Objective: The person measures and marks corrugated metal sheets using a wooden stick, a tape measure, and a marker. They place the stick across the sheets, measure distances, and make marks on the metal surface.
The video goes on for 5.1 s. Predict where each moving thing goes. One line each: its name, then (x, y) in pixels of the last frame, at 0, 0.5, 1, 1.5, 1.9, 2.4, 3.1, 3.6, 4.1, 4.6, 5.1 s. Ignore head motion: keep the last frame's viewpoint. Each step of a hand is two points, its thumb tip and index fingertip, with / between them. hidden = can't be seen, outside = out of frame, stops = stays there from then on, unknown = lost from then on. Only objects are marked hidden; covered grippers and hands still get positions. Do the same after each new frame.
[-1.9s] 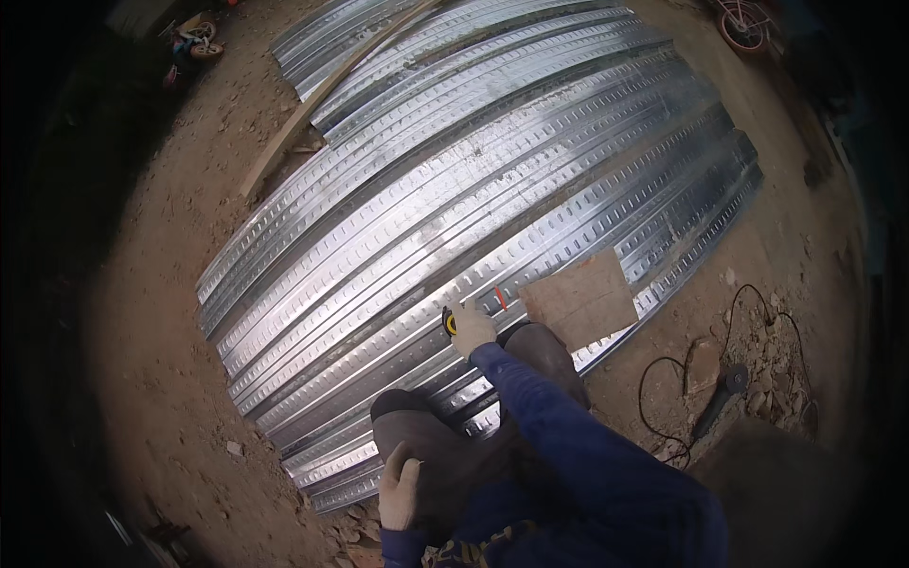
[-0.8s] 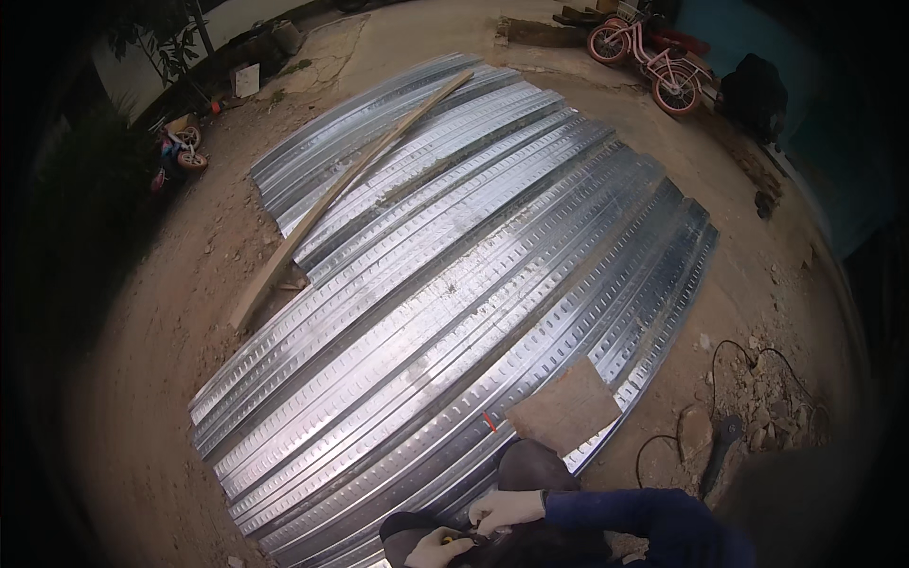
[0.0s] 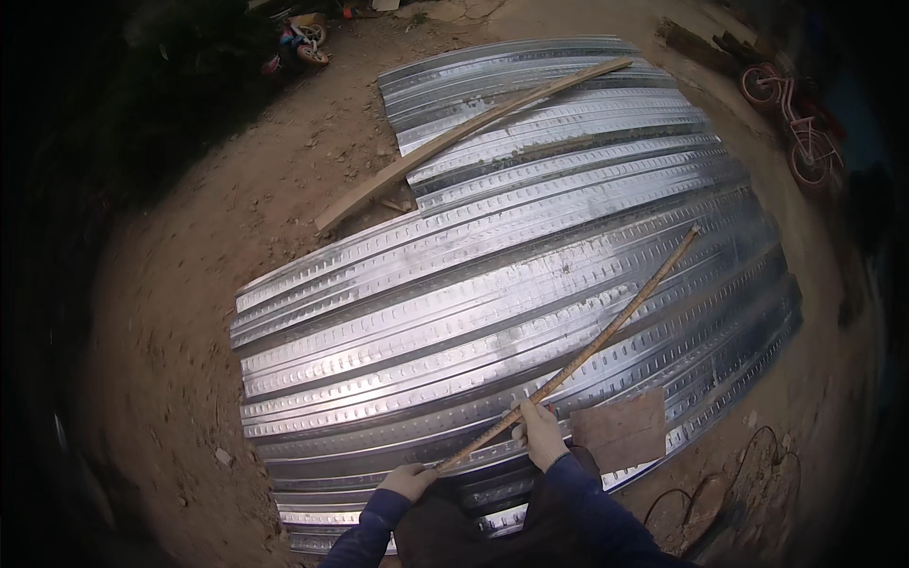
yellow and black tape measure: (425, 476) (386, 480) (373, 462) (376, 392) (342, 322) (324, 305) (347, 256) (349, 256) (349, 255) (345, 254) (407, 410)
left hand: (434, 475)/(427, 476) (395, 480)/(391, 476) (382, 454)/(381, 447) (393, 385)/(391, 387) (357, 308)/(354, 318) (336, 290)/(334, 299) (354, 251)/(348, 257) (355, 246)/(349, 253) (358, 246)/(351, 252) (352, 245)/(346, 249) (420, 390)/(421, 399)
right hand: (524, 404)/(512, 409) (614, 288)/(606, 300) (604, 266)/(595, 271) (505, 318)/(524, 308) (479, 323)/(501, 312) (478, 321)/(497, 310) (484, 332)/(501, 318) (485, 333)/(501, 320) (487, 334)/(502, 319) (484, 331)/(500, 318) (476, 330)/(492, 317)

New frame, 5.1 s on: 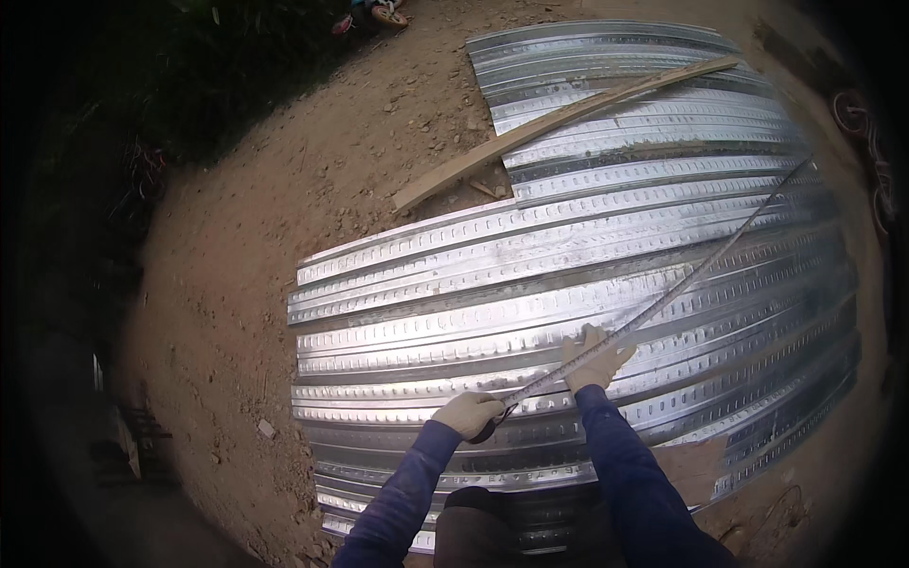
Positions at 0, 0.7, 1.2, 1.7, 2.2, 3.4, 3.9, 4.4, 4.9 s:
yellow and black tape measure: (483, 423) (514, 551) outside outside outside hidden hidden hidden (468, 563)
left hand: (502, 407)/(499, 412) (529, 554)/(529, 540) outside outside outside unknown
right hand: (569, 345)/(587, 333) (621, 505)/(607, 493) (663, 490)/(661, 489) (617, 525)/(620, 520) (611, 530)/(612, 513) unknown

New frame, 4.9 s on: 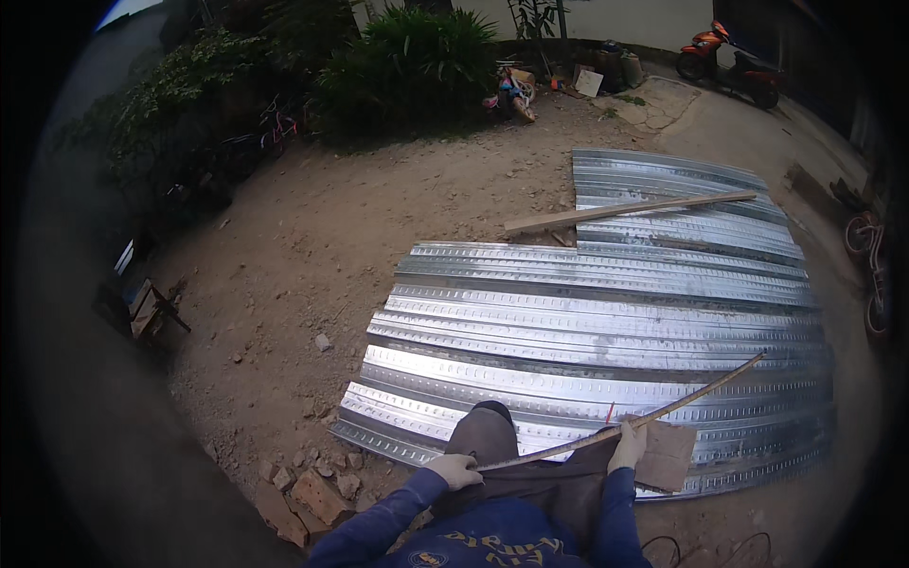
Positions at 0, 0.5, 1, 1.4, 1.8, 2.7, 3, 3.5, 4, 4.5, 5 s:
yellow and black tape measure: (463, 471) (455, 476) (453, 476) (451, 472) (446, 468) stops
left hand: (482, 479)/(472, 468) (473, 473)/(466, 472) (471, 474)/(465, 474) (467, 472)/(462, 470) (464, 469)/(460, 467) (465, 468)/(460, 465) (465, 469)/(460, 465) (465, 470)/(462, 468) (464, 470)/(462, 466) (459, 468)/(464, 468) (457, 466)/(462, 466)
right hand: (625, 423)/(636, 412) (564, 453)/(560, 453) (587, 451)/(580, 452) (589, 445)/(581, 445) (581, 444)/(576, 442) stops

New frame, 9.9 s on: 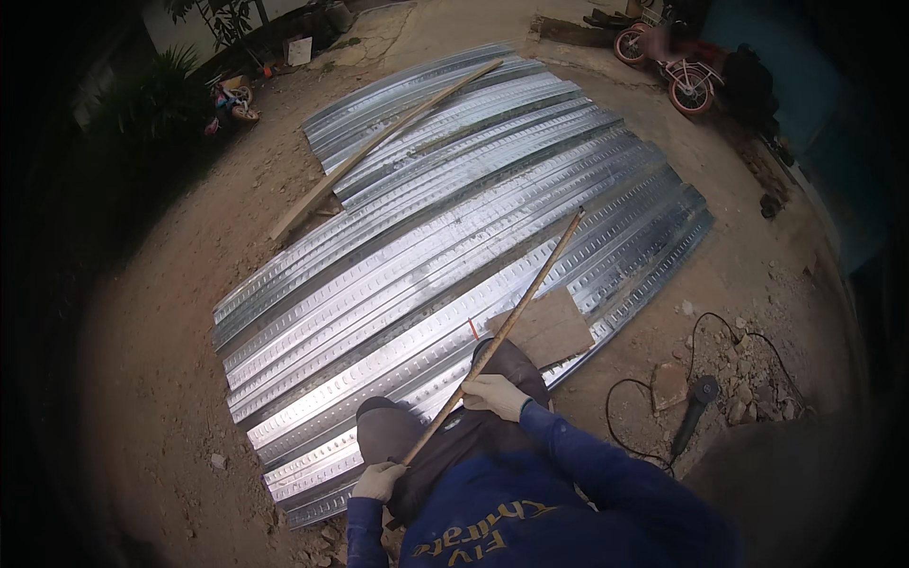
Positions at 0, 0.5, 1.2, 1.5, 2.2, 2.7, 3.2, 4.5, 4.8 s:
yellow and black tape measure: (391, 480) (385, 480) (384, 478) (383, 479) (382, 480) (388, 482) (377, 492) (365, 484) (368, 482)
left hand: (403, 468)/(401, 470) (395, 471)/(399, 468) (397, 464)/(395, 465) (393, 467)/(392, 468) (388, 472)/(392, 468) (399, 470)/(398, 468) (373, 471)/(383, 475) (374, 464)/(376, 468) (373, 464)/(376, 467)
right hand: (466, 384)/(461, 389) (465, 388)/(459, 383) (464, 385)/(458, 381) (464, 377)/(457, 380) (462, 383)/(455, 383) (457, 391)/(455, 397) (459, 351)/(464, 346) (529, 320)/(524, 319) (564, 371)/(562, 383)

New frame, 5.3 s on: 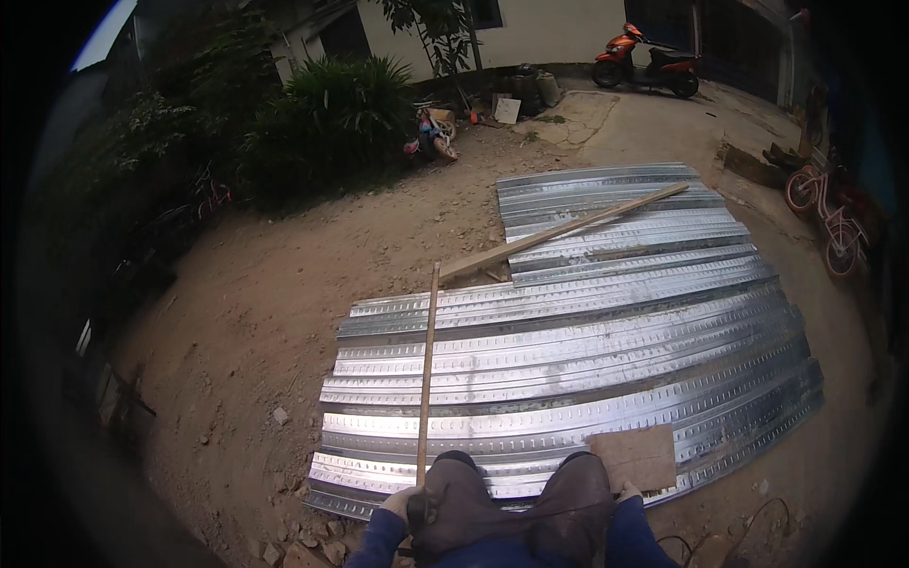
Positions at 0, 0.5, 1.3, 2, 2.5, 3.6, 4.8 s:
yellow and black tape measure: (419, 508) (290, 513) outside hidden outside hidden (300, 195)
small brown rectangular board: (632, 460) (661, 432) (623, 465) (671, 564) (367, 390) (248, 173) (292, 171)
left hand: (423, 490)/(429, 495) (272, 492)/(282, 493) outside unknown
right hand: (627, 479)/(621, 481) (682, 423)/(688, 425) (649, 454)/(664, 450) (691, 551)/(711, 544) (458, 410)/(501, 412) (285, 219)/(298, 230) (303, 225)/(301, 243)

